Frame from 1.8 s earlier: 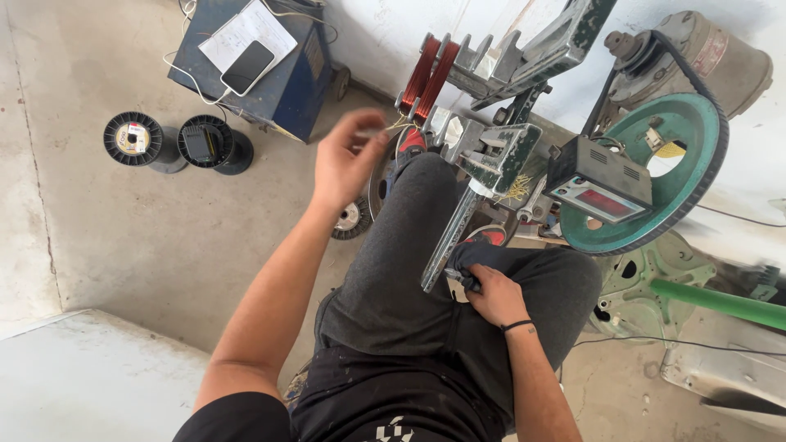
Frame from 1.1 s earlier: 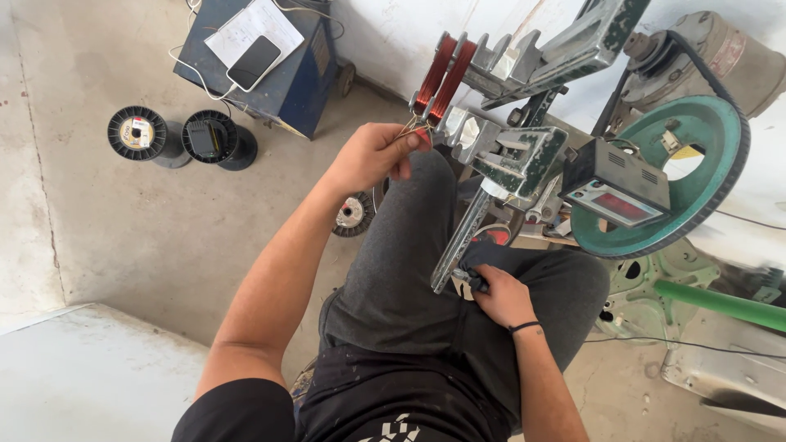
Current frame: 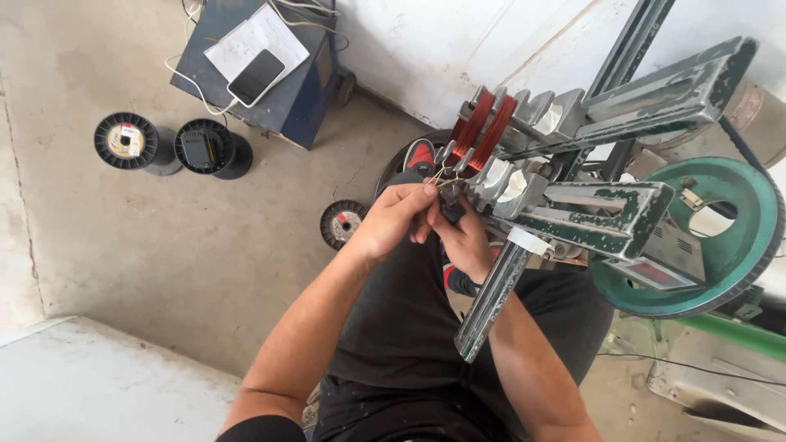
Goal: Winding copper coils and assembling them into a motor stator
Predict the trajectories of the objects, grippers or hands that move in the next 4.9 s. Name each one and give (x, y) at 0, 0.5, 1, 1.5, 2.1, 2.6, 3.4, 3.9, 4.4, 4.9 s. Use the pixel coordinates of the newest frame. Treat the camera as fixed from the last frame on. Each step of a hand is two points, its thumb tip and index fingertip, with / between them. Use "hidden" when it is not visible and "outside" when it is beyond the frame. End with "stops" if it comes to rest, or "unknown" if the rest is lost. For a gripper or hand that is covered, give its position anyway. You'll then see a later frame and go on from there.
black-handled wire cutters: (451, 203) (452, 200) (449, 198) (439, 198) (437, 192) (438, 190) (513, 325) (604, 324) (679, 202) hidden
metal winding frame with copper coils: (555, 156) (555, 156) (555, 156) (555, 156) (555, 156) (555, 156) (526, 164) (530, 154) (561, 186) (539, 174)
left hand: (434, 187)/(434, 221) (433, 190)/(434, 223) (433, 190)/(432, 221) (422, 185)/(426, 217) (421, 183)/(426, 216) (419, 181)/(424, 214) (512, 267)/(507, 266) (545, 249)/(529, 254) (490, 297)/(494, 291) (476, 263)/(461, 214)
right hand: (420, 209)/(423, 222) (417, 205)/(423, 223) (423, 200)/(424, 220) (408, 201)/(413, 215) (404, 196)/(410, 218) (406, 197)/(411, 214) (500, 335)/(497, 323) (586, 319)/(585, 314) (662, 205)/(669, 203) (510, 322)/(507, 301)

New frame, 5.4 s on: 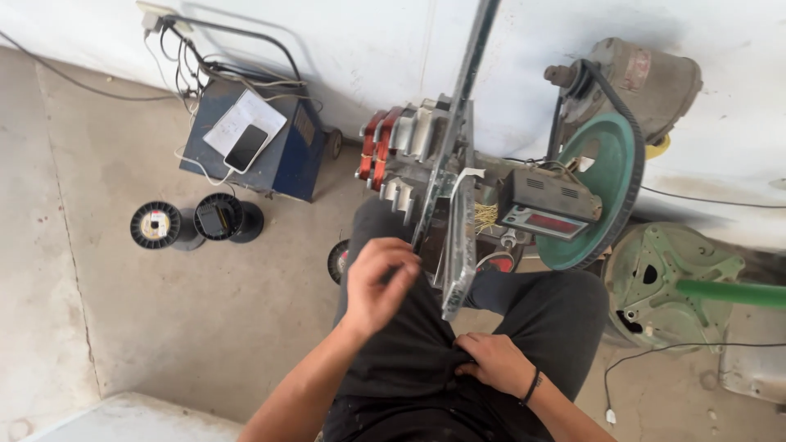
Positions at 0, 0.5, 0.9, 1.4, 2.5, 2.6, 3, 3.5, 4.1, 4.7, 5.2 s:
thin copper wire strand: hidden hidden (415, 245) (392, 260) (351, 322) (341, 314) (373, 223) (373, 191) (372, 188) (376, 169) (383, 168)
left hand: (415, 264)/(417, 264) (418, 225)/(419, 204) (407, 244)/(409, 240) (390, 313)/(390, 310) (363, 316)/(398, 302) (356, 320)/(390, 288) (336, 248)/(355, 237) (344, 216)/(362, 206) (373, 212)/(394, 205) (361, 185)/(371, 180) (374, 177)/(378, 173)
right hand: (454, 371)/(457, 348) (431, 270)/(451, 224) (438, 261)/(423, 272) (393, 312)/(384, 303) (338, 359)/(344, 359) (315, 357)/(324, 357) (390, 213)/(404, 219) (396, 188)/(388, 185) (350, 156)/(370, 161) (400, 163)/(388, 160) (392, 179)/(407, 176)

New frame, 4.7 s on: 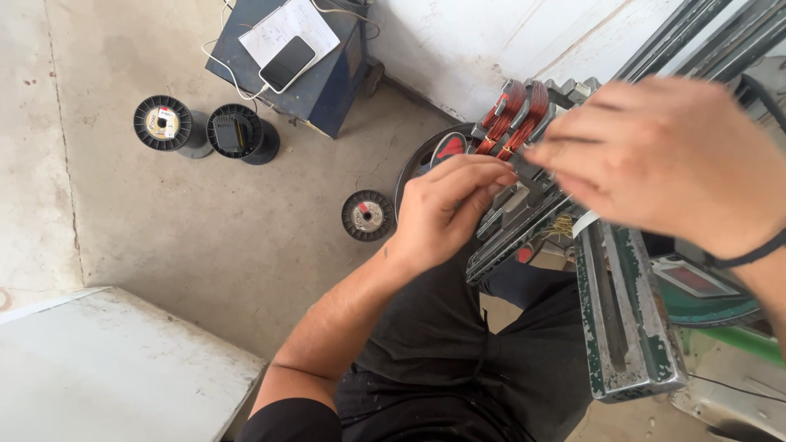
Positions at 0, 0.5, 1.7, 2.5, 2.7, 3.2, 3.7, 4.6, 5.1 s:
metal winding frame with copper coils: (556, 166) (556, 166) (556, 166) (556, 166) (556, 166) (556, 166) (556, 166) (572, 176) (579, 172)
thin copper wire strand: (518, 166) (517, 163) (512, 157) (522, 151) (519, 149) hidden hidden hidden hidden
left hand: (498, 183)/(509, 179) (501, 169)/(510, 168) (506, 165)/(502, 157) (515, 162)/(515, 150) (512, 157)/(515, 146) (485, 167)/(479, 130) (507, 151)/(510, 160) (517, 176)/(511, 171) (524, 170)/(526, 166)
right hand: (550, 166)/(533, 157) (527, 181)/(544, 181) (521, 154)/(523, 167) (677, 267)/(662, 253) (544, 270)/(535, 269) (535, 218)/(544, 209) (586, 250)/(560, 225) (540, 260)/(524, 249) (542, 216)/(536, 231)

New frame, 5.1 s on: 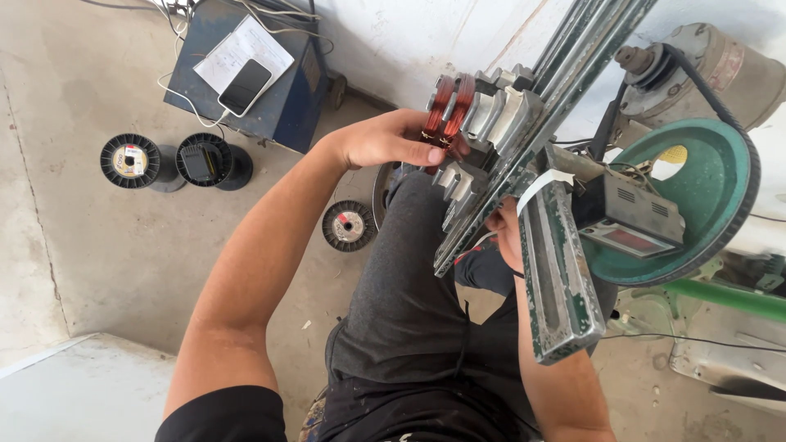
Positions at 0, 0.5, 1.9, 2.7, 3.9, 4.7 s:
thin copper wire strand: hidden hidden hidden (343, 238) (380, 234) (358, 185)
left hand: (452, 157)/(460, 154) (411, 156)/(435, 120) (352, 192)/(354, 170) (334, 242)/(339, 236) (375, 239)/(377, 236) (351, 185)/(350, 196)
right hand: (503, 201)/(500, 216) (514, 215)/(507, 214) (464, 274)/(459, 268) (455, 276)/(451, 269) stops

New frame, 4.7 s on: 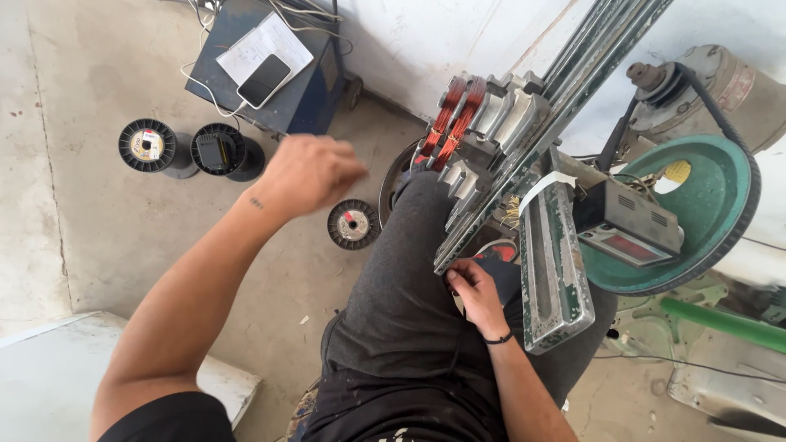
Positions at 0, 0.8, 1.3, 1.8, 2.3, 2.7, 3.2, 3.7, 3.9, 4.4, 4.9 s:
thin copper wire strand: (367, 173) (386, 157) (402, 143) (420, 123) (413, 126) (391, 183) (365, 165) (365, 179) (392, 125) (380, 154) (412, 134)
left hand: (360, 172)/(359, 183) (384, 163)/(377, 164) (394, 146)/(399, 143) (417, 119)/(414, 119) (415, 124)/(412, 127) (385, 187)/(387, 187) (356, 158)/(366, 162) (357, 177)/(366, 175) (383, 139)/(390, 126) (379, 155)/(378, 157) (406, 144)/(409, 127)

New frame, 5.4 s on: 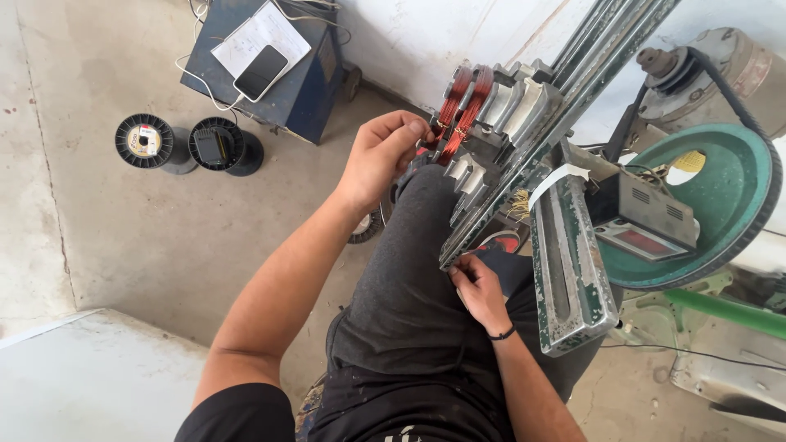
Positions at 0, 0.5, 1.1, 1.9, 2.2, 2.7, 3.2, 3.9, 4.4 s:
metal winding frame with copper coils: (519, 145) (519, 145) (519, 145) (519, 145) (519, 145) (497, 138) (491, 138) (502, 146) (505, 151)
steel wrench: hidden hidden (548, 239) (564, 244) (553, 271) (537, 244) (518, 240) (539, 201) (545, 227)
left hand: (419, 124)/(432, 132) (434, 145)/(432, 139) (428, 130)/(425, 134) (435, 158)/(431, 137) (477, 241)/(444, 182) (486, 222)/(477, 201) (479, 200)/(478, 199) (487, 227)/(473, 229) (485, 226)/(471, 229)
right hand: (453, 270)/(454, 268) (452, 269)/(452, 266) (458, 270)/(458, 261) (546, 237)/(563, 229) (533, 302)/(519, 292) (534, 256)/(523, 228) (504, 258)/(508, 232) (520, 192)/(522, 210) (536, 205)/(539, 204)

